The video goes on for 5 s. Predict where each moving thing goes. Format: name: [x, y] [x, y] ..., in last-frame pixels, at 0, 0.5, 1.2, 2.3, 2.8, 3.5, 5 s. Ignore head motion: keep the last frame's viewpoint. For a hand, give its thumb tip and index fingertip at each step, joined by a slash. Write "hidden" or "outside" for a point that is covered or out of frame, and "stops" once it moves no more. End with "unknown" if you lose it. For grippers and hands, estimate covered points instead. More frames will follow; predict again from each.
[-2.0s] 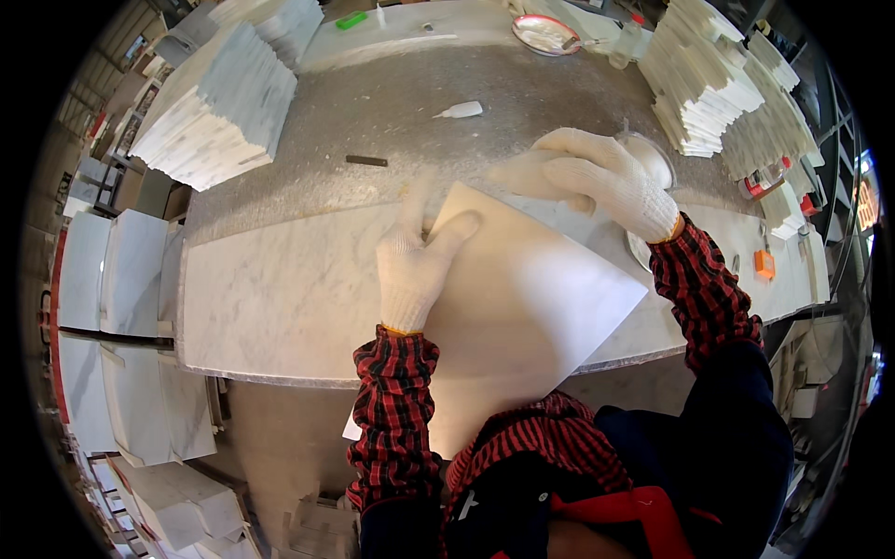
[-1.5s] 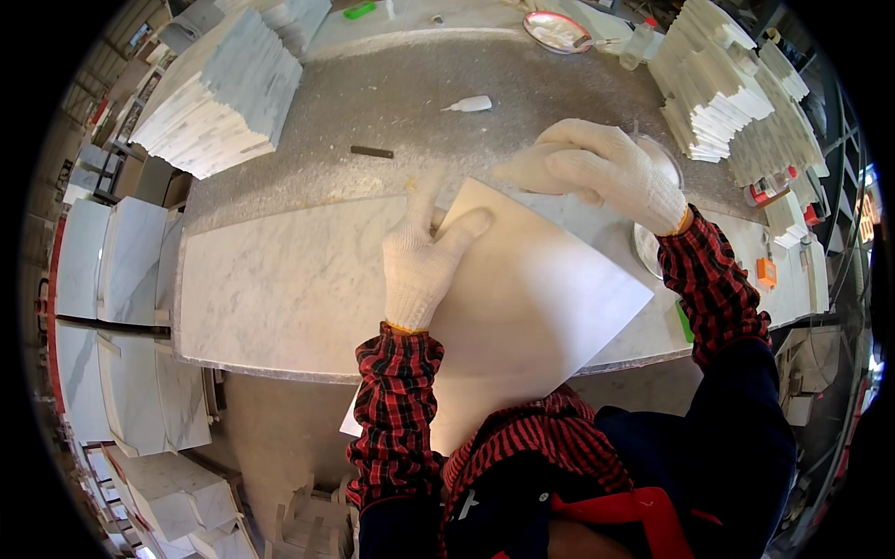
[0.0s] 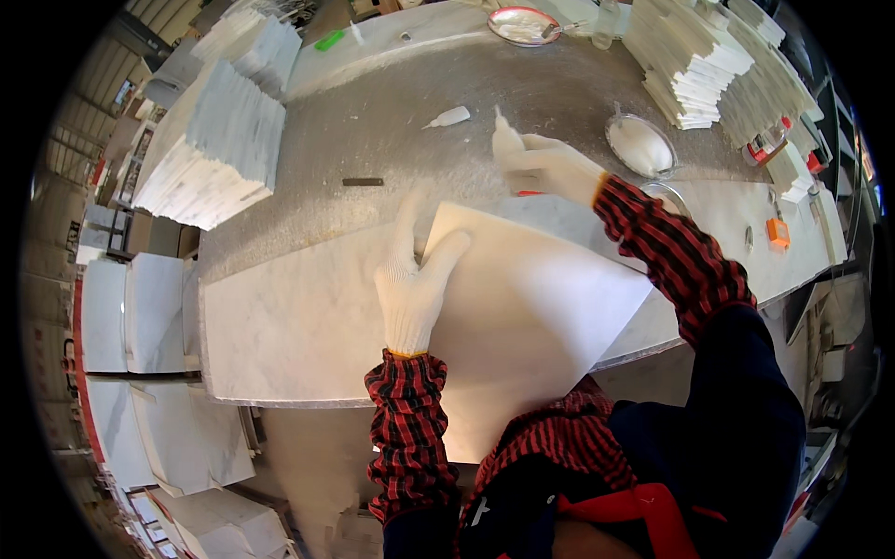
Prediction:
flat metal blade: hidden hidden [673, 251] [617, 191] [487, 189] [584, 171] [451, 191]
right hand: [514, 147]/[500, 158] [525, 153]/[527, 132] [692, 257]/[694, 243] [654, 203]/[635, 195] [534, 185]/[517, 183] [624, 190]/[607, 179] [489, 197]/[482, 220]

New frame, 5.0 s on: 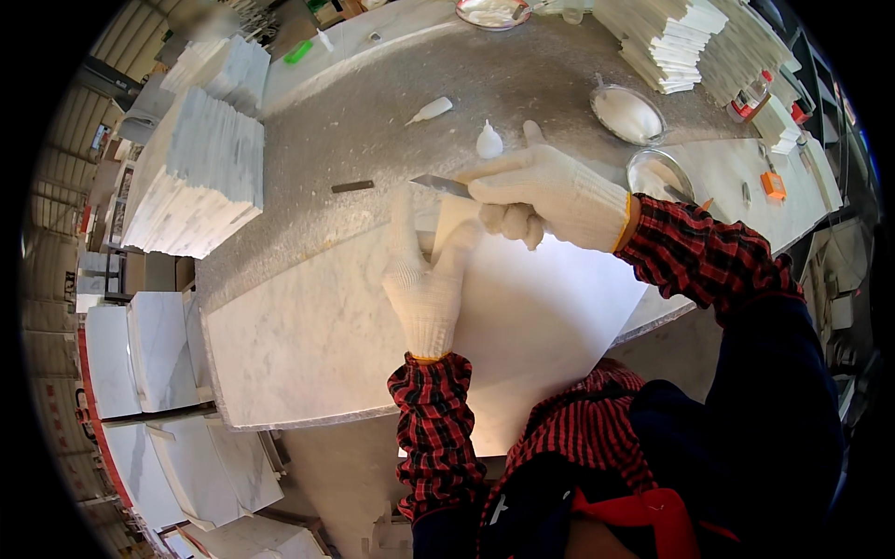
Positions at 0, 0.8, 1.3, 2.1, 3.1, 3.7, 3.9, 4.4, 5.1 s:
white marble tile: [515, 314] [501, 301] [505, 304] [507, 333] [505, 336] [506, 333] stops
flat metal blade: [443, 186] [446, 217] [427, 179] [499, 210] [476, 199] [471, 206] [471, 213] [480, 207] [532, 216]
left hand: [470, 228]/[405, 193] [484, 230]/[362, 208] [484, 229]/[376, 203] [428, 224]/[399, 190] [425, 223]/[401, 189] [425, 224]/[400, 190] [424, 225]/[399, 191] [421, 226]/[397, 191] [457, 226]/[387, 198]
right hand: [483, 186]/[479, 211] [452, 175]/[441, 194] [463, 141]/[438, 149] [523, 248]/[515, 201] [500, 242]/[494, 202] [499, 247]/[487, 203] [501, 251]/[486, 207] [506, 244]/[497, 205] [553, 262]/[535, 224]

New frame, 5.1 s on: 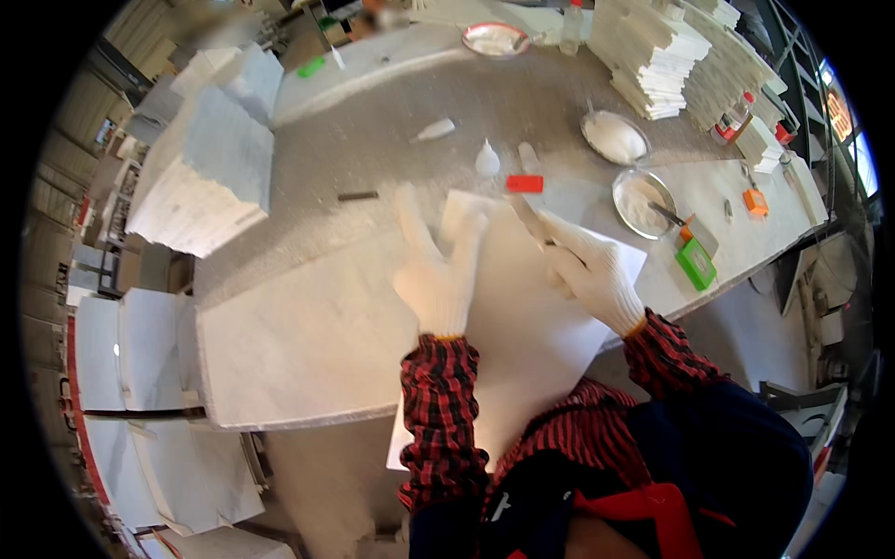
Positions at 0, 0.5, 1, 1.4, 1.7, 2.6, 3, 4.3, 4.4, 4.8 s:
white marble tile: [506, 321] [521, 319] [526, 315] [526, 315] [520, 320] [513, 309] [527, 299] [515, 311] [512, 309] [508, 307]
flat metal blade: [527, 219] [514, 210] [627, 185] [608, 208] [487, 218] [554, 109] [647, 212] hidden hidden hidden
orange sanding block: [698, 235] [698, 235] [698, 235] [698, 235] [698, 235] [698, 235] [698, 235] [616, 169] [550, 163] [502, 187]
left hand: [460, 224]/[398, 195] [468, 225]/[408, 184] [469, 221]/[406, 185] [464, 224]/[404, 191] [440, 228]/[412, 201] [418, 230]/[417, 222] [398, 218]/[386, 207] [454, 217]/[443, 224] [461, 216]/[445, 225] [470, 217]/[451, 221]
right hand: [546, 261]/[529, 227] [559, 234]/[542, 199] [651, 205]/[638, 188] [635, 229]/[618, 212] [523, 243]/[507, 208] [576, 160]/[573, 129] [651, 221]/[648, 210] [604, 175]/[605, 139] [543, 176]/[537, 140] [491, 190]/[464, 160]

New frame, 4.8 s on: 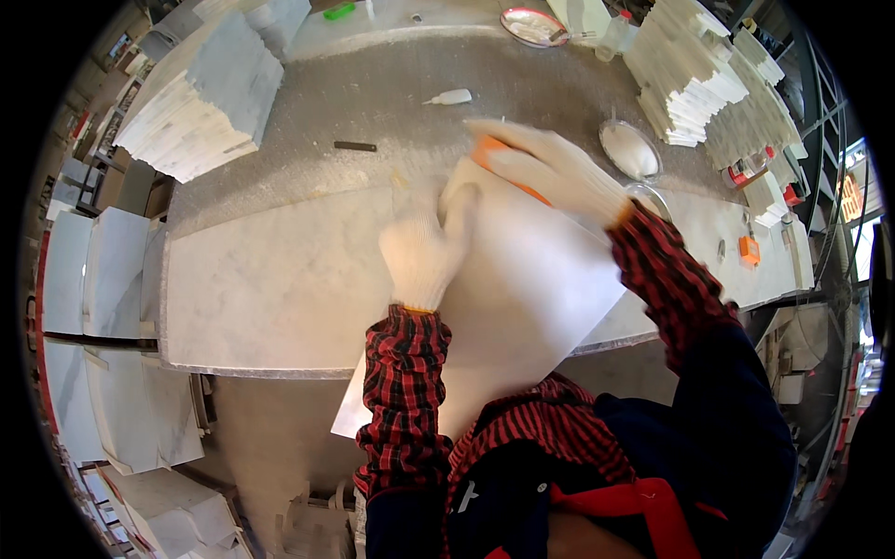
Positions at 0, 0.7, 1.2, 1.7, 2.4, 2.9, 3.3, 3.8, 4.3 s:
white marble tile: [487, 293] [480, 299] [480, 301] [478, 304] [457, 328] [382, 302] [381, 263] [428, 271] [524, 278]
orange sanding block: [509, 168] [543, 182] [568, 195] hidden hidden hidden hidden hidden [642, 259]
left hand: [467, 191]/[446, 192] [469, 195]/[444, 191] [469, 192]/[442, 200] [461, 203]/[431, 192] [346, 447]/[356, 431] [119, 428]/[120, 391] [123, 345]/[135, 329] [162, 304]/[126, 238] [482, 244]/[440, 192]
right hand: [497, 168]/[475, 132] [526, 167]/[512, 145] [551, 182]/[539, 172] [513, 213]/[524, 197] [533, 207]/[542, 197] [589, 235]/[582, 218] [567, 236]/[562, 234] [558, 236]/[553, 223] [581, 283]/[632, 200]

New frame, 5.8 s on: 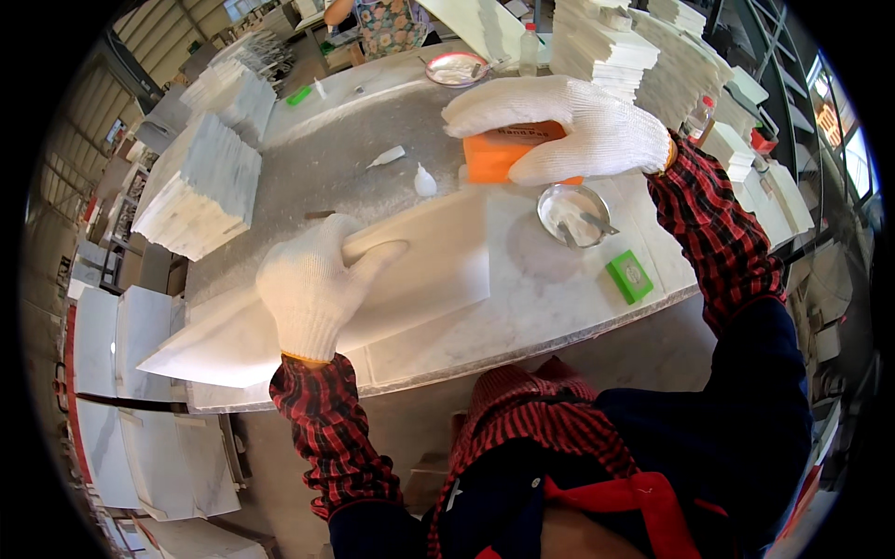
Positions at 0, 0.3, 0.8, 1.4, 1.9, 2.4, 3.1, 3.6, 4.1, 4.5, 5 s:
white marble tile: [357, 286] [356, 299] [356, 305] [365, 281] [371, 282] [389, 271] [372, 306] [354, 357] [406, 409] [410, 389] [408, 383]
orange sanding block: [515, 155] [427, 206] [483, 194] [524, 190] [492, 199] [478, 207] [517, 241] stops
left hand: [393, 249]/[352, 229] [395, 250]/[349, 233] [398, 254]/[345, 249] [384, 249]/[341, 242] [385, 251]/[344, 248] [379, 252]/[344, 242] [381, 275]/[351, 236] [190, 412]/[185, 411] [272, 458]/[269, 453] [299, 486]/[299, 479] [295, 487]/[296, 480]
right hand: [523, 169]/[465, 134] [449, 211]/[395, 187] [455, 213]/[413, 191] [532, 180]/[520, 127] [493, 218]/[488, 164] [487, 214]/[474, 172] [453, 251]/[468, 185] [479, 321]/[537, 260] [528, 435]/[554, 391] [530, 393]/[528, 368] [530, 377]/[524, 371]

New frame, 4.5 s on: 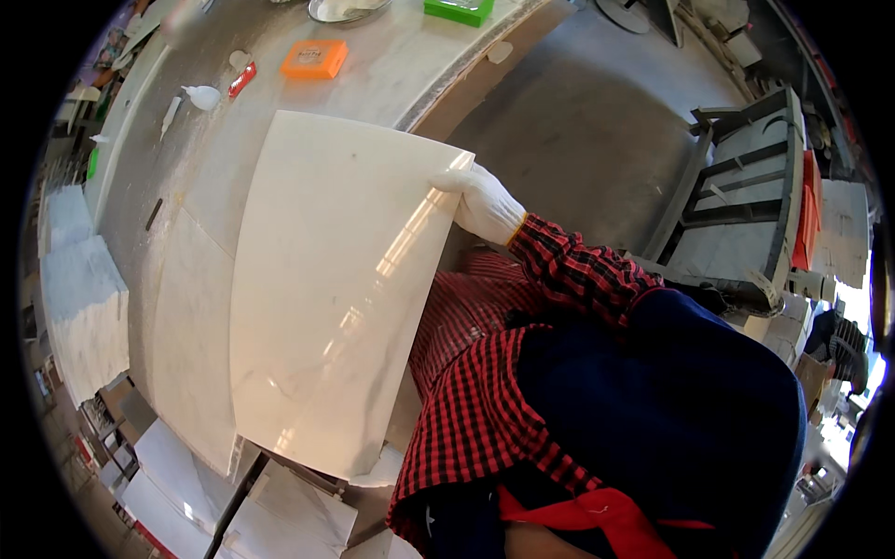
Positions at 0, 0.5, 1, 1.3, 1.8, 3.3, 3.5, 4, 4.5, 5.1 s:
white marble tile: [333, 279] [328, 276] [323, 276] [282, 255] [286, 257] [263, 262] [284, 259] [292, 248] [294, 245] [289, 254]
orange sanding block: [313, 59] [313, 59] [313, 59] [313, 59] [313, 59] [313, 63] [442, 130] [446, 189] [466, 169] [435, 207]
left hand: [345, 458]/[342, 451] [339, 464]/[337, 456] [315, 458]/[314, 448] [279, 440]/[279, 425] [298, 407]/[274, 423] [375, 249]/[361, 209] [365, 268]/[357, 216] [360, 280]/[360, 215] [359, 276]/[357, 210] [366, 268]/[350, 196]
right hand: [437, 178]/[417, 158] [431, 167]/[424, 169] [436, 173]/[425, 176] [389, 161]/[384, 163] [432, 83]/[435, 67] [312, 72]/[311, 48] [440, 111]/[422, 105] [439, 177]/[434, 159] [461, 158]/[459, 148] [445, 191]/[438, 181]

